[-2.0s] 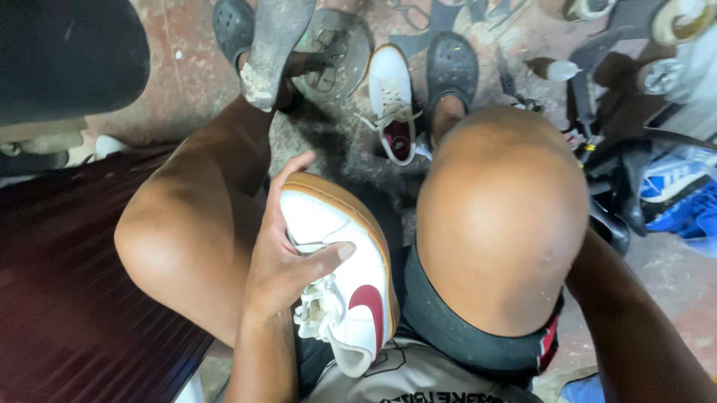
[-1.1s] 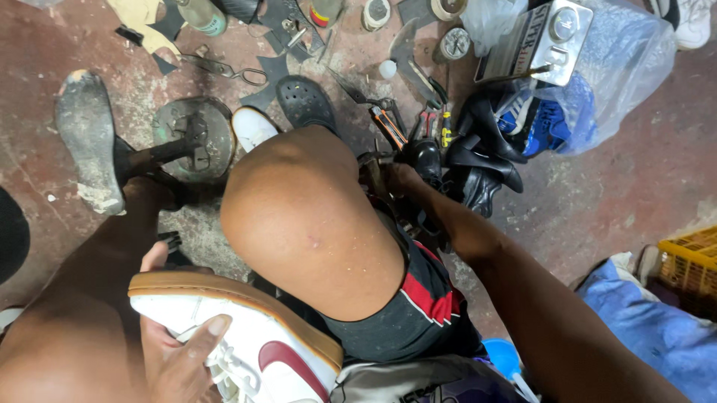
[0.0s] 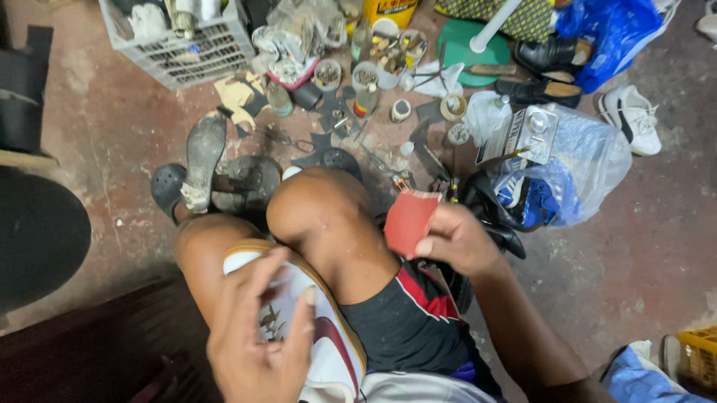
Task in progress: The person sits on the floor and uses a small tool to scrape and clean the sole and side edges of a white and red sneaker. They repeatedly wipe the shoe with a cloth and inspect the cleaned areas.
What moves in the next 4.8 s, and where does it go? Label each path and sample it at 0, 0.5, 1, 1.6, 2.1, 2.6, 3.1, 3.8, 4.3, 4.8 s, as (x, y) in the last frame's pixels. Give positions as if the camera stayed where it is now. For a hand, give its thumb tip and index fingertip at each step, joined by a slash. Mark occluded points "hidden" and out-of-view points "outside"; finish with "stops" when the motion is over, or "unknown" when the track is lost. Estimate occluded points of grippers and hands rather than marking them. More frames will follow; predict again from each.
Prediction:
white and red sneaker: (314, 325) hidden hidden (281, 295) (296, 321) (296, 322) (288, 319) (304, 324) (304, 318) (304, 316)
red sandpaper piece: (410, 223) (362, 286) (348, 286) (405, 263) (384, 251) (354, 266) (344, 273) (332, 255) (329, 248) (333, 243)
left hand: (310, 293)/(275, 252) (374, 300)/(377, 272) (325, 272)/(326, 252) (375, 282)/(372, 276) (294, 300)/(191, 263) (306, 289)/(187, 240) (283, 269)/(162, 206) (293, 261)/(192, 190) (292, 260)/(194, 193) (297, 257)/(200, 190)
right hand: (419, 244)/(402, 227) (385, 309)/(372, 245) (389, 303)/(386, 284) (412, 263)/(409, 237) (377, 235)/(364, 224) (353, 269)/(346, 243) (342, 259)/(343, 246) (320, 244)/(321, 238) (318, 242)/(319, 234) (318, 239)/(322, 231)

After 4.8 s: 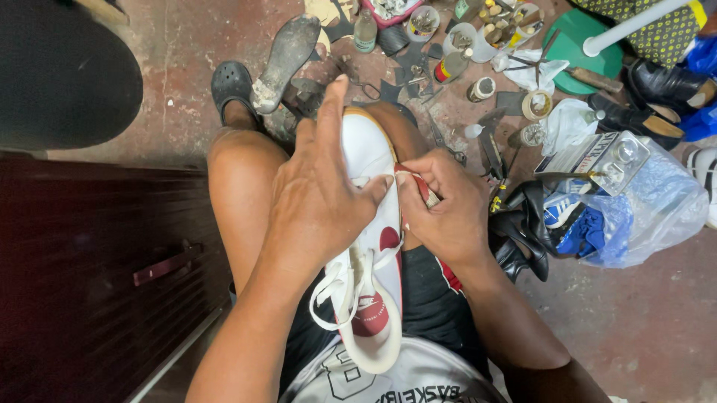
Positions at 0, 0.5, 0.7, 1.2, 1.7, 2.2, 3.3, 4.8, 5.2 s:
white and red sneaker: (372, 238) (376, 230) (374, 229) (375, 222) (373, 236) (423, 261) (409, 247) (404, 244) (406, 242)
red sandpaper piece: (414, 184) (413, 168) (412, 181) (403, 174) (423, 166) (461, 197) (432, 209) (418, 187) (417, 181)
left hand: (385, 181)/(330, 73) (393, 179)/(334, 72) (386, 179)/(329, 72) (393, 185)/(351, 77) (392, 199)/(348, 92) (432, 211)/(412, 115) (416, 202)/(379, 109) (406, 202)/(372, 117) (410, 201)/(372, 118)
right hand: (402, 175)/(408, 169) (402, 163)/(410, 151) (406, 175)/(410, 164) (407, 180)/(412, 169) (424, 174)/(431, 163) (456, 204)/(453, 197) (424, 205)/(430, 198) (426, 191)/(429, 180) (425, 185)/(429, 175)

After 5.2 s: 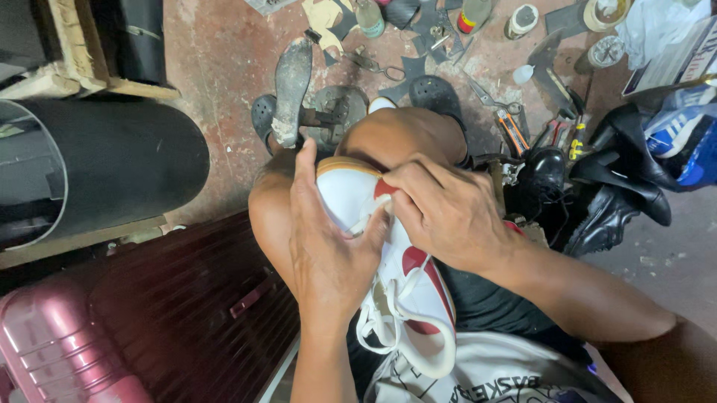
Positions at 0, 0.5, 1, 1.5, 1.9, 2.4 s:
red sandpaper piece: (384, 190) (416, 202) (390, 194) (377, 189) (376, 187) (387, 191)
right hand: (398, 190)/(394, 181) (414, 202)/(419, 183) (406, 194)/(400, 180) (396, 191)/(387, 176) stops

